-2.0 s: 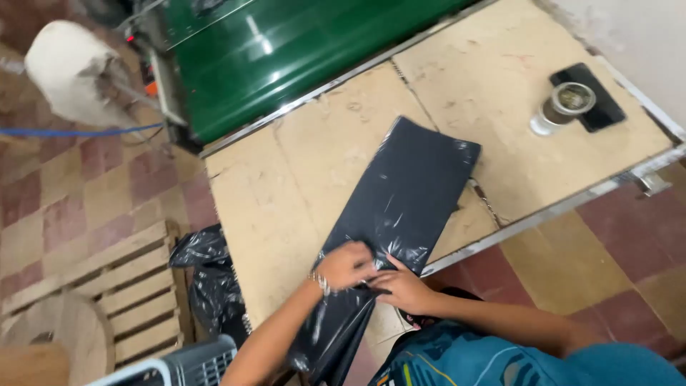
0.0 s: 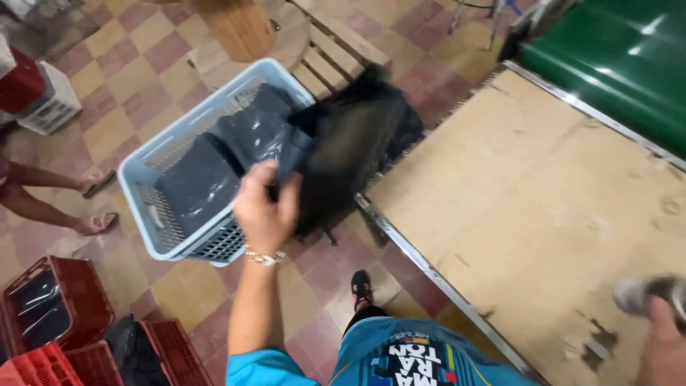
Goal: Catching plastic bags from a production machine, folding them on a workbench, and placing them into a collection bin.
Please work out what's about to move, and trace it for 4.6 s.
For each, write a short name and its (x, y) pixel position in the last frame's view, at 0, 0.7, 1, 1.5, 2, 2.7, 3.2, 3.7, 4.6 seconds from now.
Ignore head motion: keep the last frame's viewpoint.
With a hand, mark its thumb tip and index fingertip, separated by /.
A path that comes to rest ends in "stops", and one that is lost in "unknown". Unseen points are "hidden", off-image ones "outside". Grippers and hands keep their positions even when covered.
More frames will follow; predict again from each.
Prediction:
black plastic bag bundle: (341, 148) (266, 130) (270, 142) (252, 129) (252, 129) (252, 129) (252, 129) hidden hidden
mate cup with metal straw: (656, 298) (185, 100) (170, 80) (165, 69) (200, 64) (169, 80) (236, 90) outside hidden
left hand: (291, 176)/(273, 166) (224, 127)/(219, 136) (229, 138)/(224, 146) (292, 115)/(268, 99) (307, 123)/(283, 104) (306, 149)/(297, 129) (276, 138)/(254, 117) (375, 183)/(367, 152) (529, 306)/(521, 286)
right hand: (657, 297)/(672, 304) (244, 194)/(265, 141) (231, 189)/(258, 139) (229, 170)/(261, 141) (248, 165)/(283, 129) (232, 186)/(259, 132) (268, 194)/(306, 148) (555, 346)/(641, 344) outside

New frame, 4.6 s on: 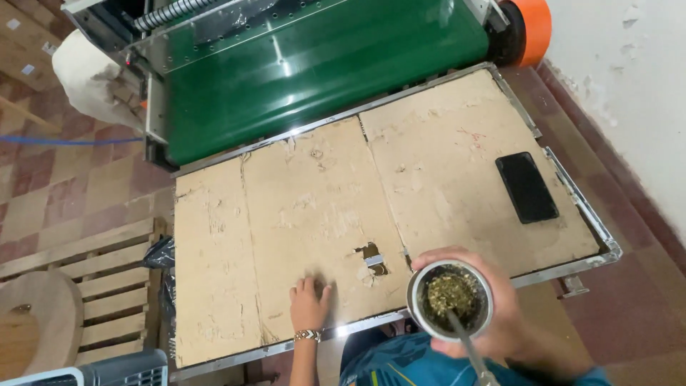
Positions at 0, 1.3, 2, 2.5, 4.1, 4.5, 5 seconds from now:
mate cup with metal straw: (448, 299) (415, 330) (469, 190) (473, 180) (474, 172) stops
black plastic bag bundle: (236, 19) (236, 19) (236, 19) (236, 19) (315, 297) (322, 210) (324, 209)
left hand: (329, 288)/(316, 281) (323, 274)/(321, 280) (309, 218)/(307, 223) (290, 152)/(294, 157) outside (213, 194)/(194, 187) (206, 321)/(207, 327)
right hand: (430, 349)/(433, 268) (421, 383)/(389, 293) (452, 201)/(468, 174) (449, 190)/(480, 164) (508, 364)/(490, 340) (394, 185)/(415, 163) (443, 266)/(455, 276)

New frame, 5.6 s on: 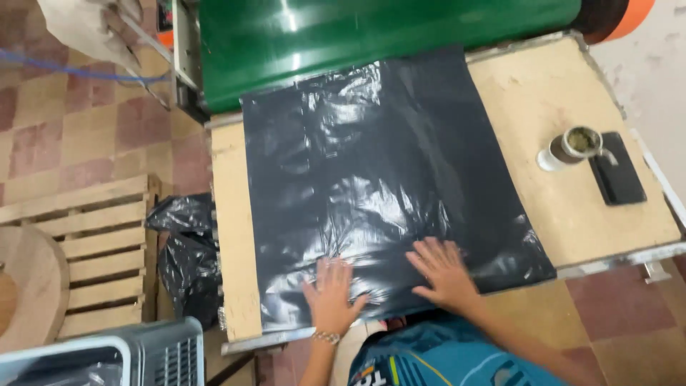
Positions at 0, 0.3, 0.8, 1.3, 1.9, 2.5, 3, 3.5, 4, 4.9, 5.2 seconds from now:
black plastic bag bundle: (386, 193) (383, 195) (383, 195) (380, 189) (400, 198) (406, 218) (392, 190) (382, 190) (382, 196) stops
left hand: (368, 294)/(349, 261) (364, 226)/(355, 200) (350, 165)/(338, 140) (350, 144)/(345, 137) (262, 119)/(299, 130) (283, 162)/(275, 141) (263, 137)/(257, 131) (266, 253)/(265, 246) (370, 232)/(363, 201) (300, 208)/(262, 191) (311, 261)/(302, 250)
right hand: (413, 289)/(408, 254) (382, 235)/(379, 206) (412, 115)/(418, 98) (440, 77)/(477, 61) (484, 106)/(486, 97) (457, 123)/(451, 119) (444, 93)/(447, 80) (476, 181)/(476, 196) (351, 229)/(343, 197) (423, 161)/(439, 131) (350, 256)/(346, 217)

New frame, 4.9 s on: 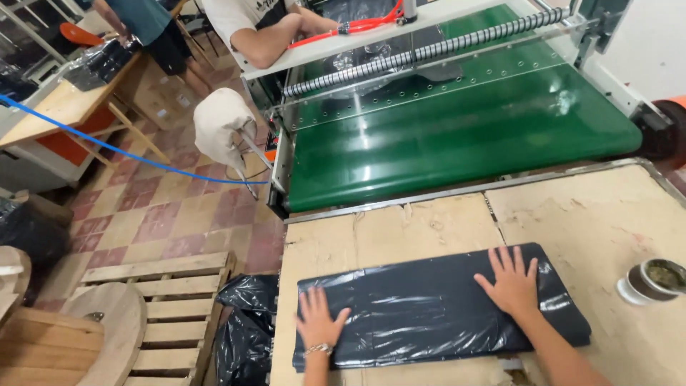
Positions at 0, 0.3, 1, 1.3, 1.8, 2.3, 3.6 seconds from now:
black plastic bag bundle: (434, 306) (434, 310) (461, 336) (468, 336) (481, 335) (480, 310) outside
left hand: (349, 308)/(319, 286) (354, 367)/(346, 352) (386, 332)/(389, 335) (397, 335)/(391, 341) (412, 338)/(404, 351) (452, 285)/(434, 272) outside
right hand: (475, 276)/(491, 247) (394, 369)/(392, 324) (488, 378)/(464, 381) outside outside (476, 349)/(478, 315) outside

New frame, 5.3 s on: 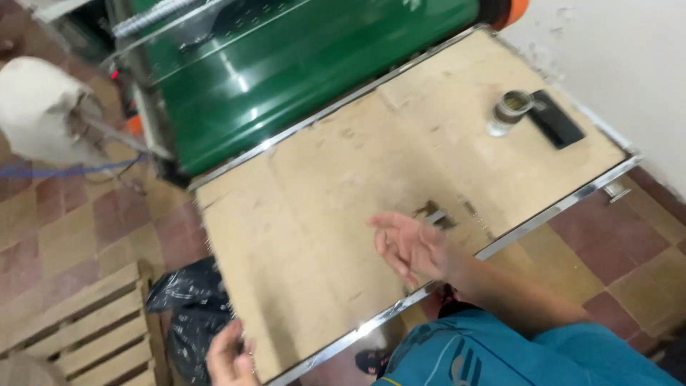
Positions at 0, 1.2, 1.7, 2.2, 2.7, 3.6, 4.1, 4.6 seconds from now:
left hand: (242, 354)/(233, 326) (378, 208)/(387, 206) (368, 218)/(381, 214) (344, 202)/(361, 199) (347, 201)/(362, 200) (328, 154)/(338, 157) (329, 152)/(338, 156) (335, 152)/(342, 157)
right hand: (424, 228)/(369, 224) (438, 153)/(428, 154) (459, 160)/(445, 159) (443, 177)/(434, 172) (429, 187)/(421, 166) (435, 176)/(434, 164) (433, 170)/(431, 157) (435, 167)/(433, 164)

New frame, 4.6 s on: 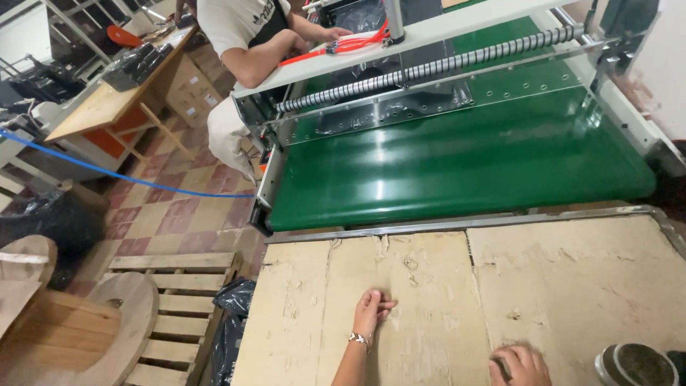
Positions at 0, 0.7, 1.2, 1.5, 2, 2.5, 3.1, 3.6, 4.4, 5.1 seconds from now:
black plastic bag bundle: (388, 84) (388, 84) (388, 84) (388, 84) (388, 84) (390, 202) (396, 333) (398, 327) (389, 332) outside
left hand: (378, 289)/(385, 296) (377, 294)/(383, 299) (367, 255)/(382, 258) (370, 237)/(384, 241) (358, 232)/(375, 226) (341, 275)/(345, 276) outside outside outside outside
right hand: (491, 364)/(492, 357) (489, 368)/(493, 365) (487, 370)/(491, 370) (485, 375)/(490, 371) (488, 378)/(493, 378) (533, 326)/(513, 313) outside outside outside outside

